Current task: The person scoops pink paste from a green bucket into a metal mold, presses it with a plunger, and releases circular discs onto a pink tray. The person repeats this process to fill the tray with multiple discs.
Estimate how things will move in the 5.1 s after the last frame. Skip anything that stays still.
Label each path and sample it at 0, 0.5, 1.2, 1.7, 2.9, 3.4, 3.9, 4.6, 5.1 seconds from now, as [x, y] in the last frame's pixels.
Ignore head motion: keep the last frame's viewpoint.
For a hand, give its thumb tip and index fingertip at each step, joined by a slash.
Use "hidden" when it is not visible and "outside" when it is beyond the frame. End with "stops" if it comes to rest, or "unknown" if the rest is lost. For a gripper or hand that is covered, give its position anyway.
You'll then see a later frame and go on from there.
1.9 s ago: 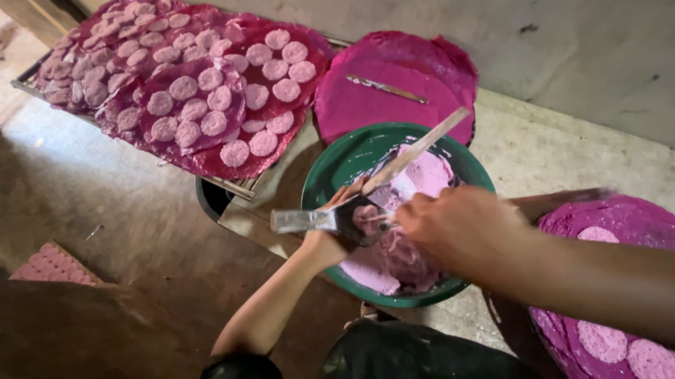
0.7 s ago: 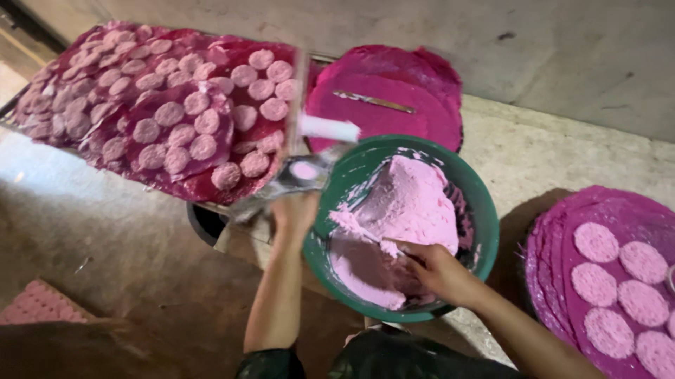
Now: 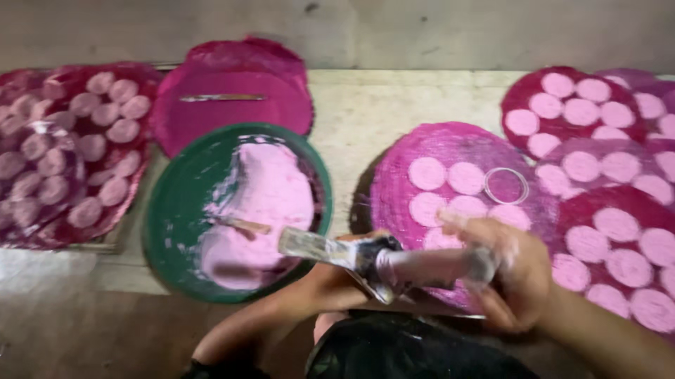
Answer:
metal dough press with brass nozzle: [374, 265] [564, 257] outside [584, 197] [465, 219] [441, 186] [428, 188] [422, 183] [434, 177]
left hand: [404, 282]/[402, 264] [564, 276]/[576, 253] [439, 152]/[422, 150] [413, 246]/[407, 229] [378, 186]/[390, 164] [356, 148]/[372, 134] [347, 155]/[361, 148] [346, 141]/[364, 139] [357, 136]/[374, 135]
right hand: [483, 290]/[497, 221] [634, 294]/[620, 219] outside/[668, 226] [570, 263]/[571, 233] [533, 244]/[489, 249] [493, 183]/[484, 218] [455, 184]/[474, 223] [454, 189]/[466, 217] [459, 184]/[466, 209]

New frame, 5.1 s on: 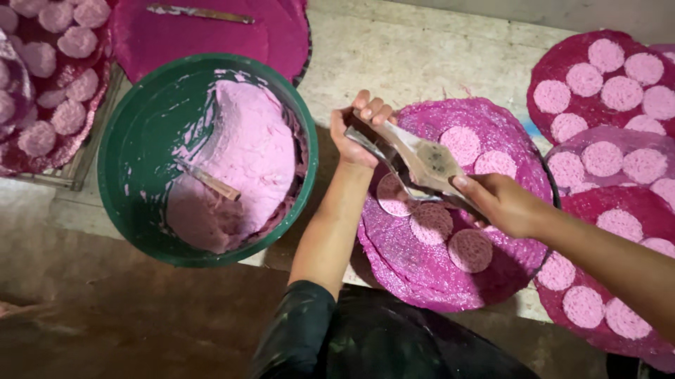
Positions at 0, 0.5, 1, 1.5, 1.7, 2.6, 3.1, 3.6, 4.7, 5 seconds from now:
metal dough press with brass nozzle: [422, 165] [498, 177] [586, 219] [589, 230] [577, 230] [410, 197] [398, 196] [382, 199] [409, 200] [511, 193]
white ring mold: [398, 194] [403, 190] [412, 207] [409, 239] [380, 224] [380, 224] [380, 224] [380, 224] [380, 224] [390, 220]
left hand: [335, 104]/[356, 105] [399, 206]/[395, 144] [413, 241]/[407, 178] [414, 266]/[398, 207] [375, 236]/[358, 207] [304, 156]/[335, 165] [310, 167]/[327, 179] [290, 162]/[312, 176] [352, 211]/[362, 182] [380, 241]/[375, 203]
right hand: [449, 178]/[454, 203] [549, 239]/[503, 198] [626, 284]/[566, 234] [638, 305]/[571, 250] [628, 303]/[561, 250] [445, 201]/[467, 236] [429, 209]/[444, 219] [414, 212]/[418, 217] [463, 232]/[445, 225] [540, 247]/[498, 226]

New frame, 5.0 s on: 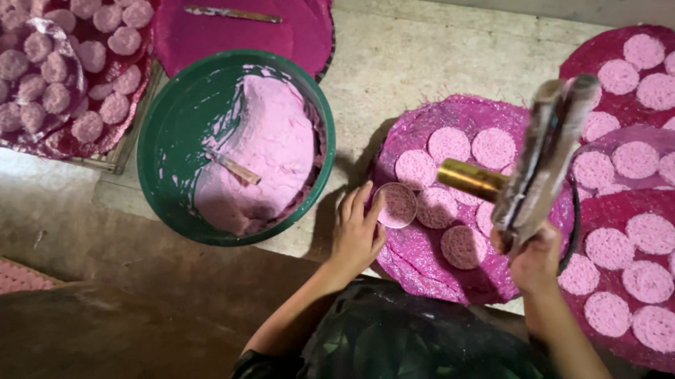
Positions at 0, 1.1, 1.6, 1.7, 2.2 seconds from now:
metal dough press with brass nozzle: [522, 184] [348, 91] [340, 90] stops
white ring mold: [394, 205] [311, 232] hidden hidden hidden
left hand: [383, 226]/[378, 187] [320, 252]/[298, 209] [353, 221]/[346, 215] [363, 218]/[354, 211] [410, 225]/[403, 211]
right hand: [540, 233]/[502, 214] [344, 111]/[356, 105] [371, 94]/[375, 72] [442, 113]/[451, 91] [652, 357]/[667, 355]

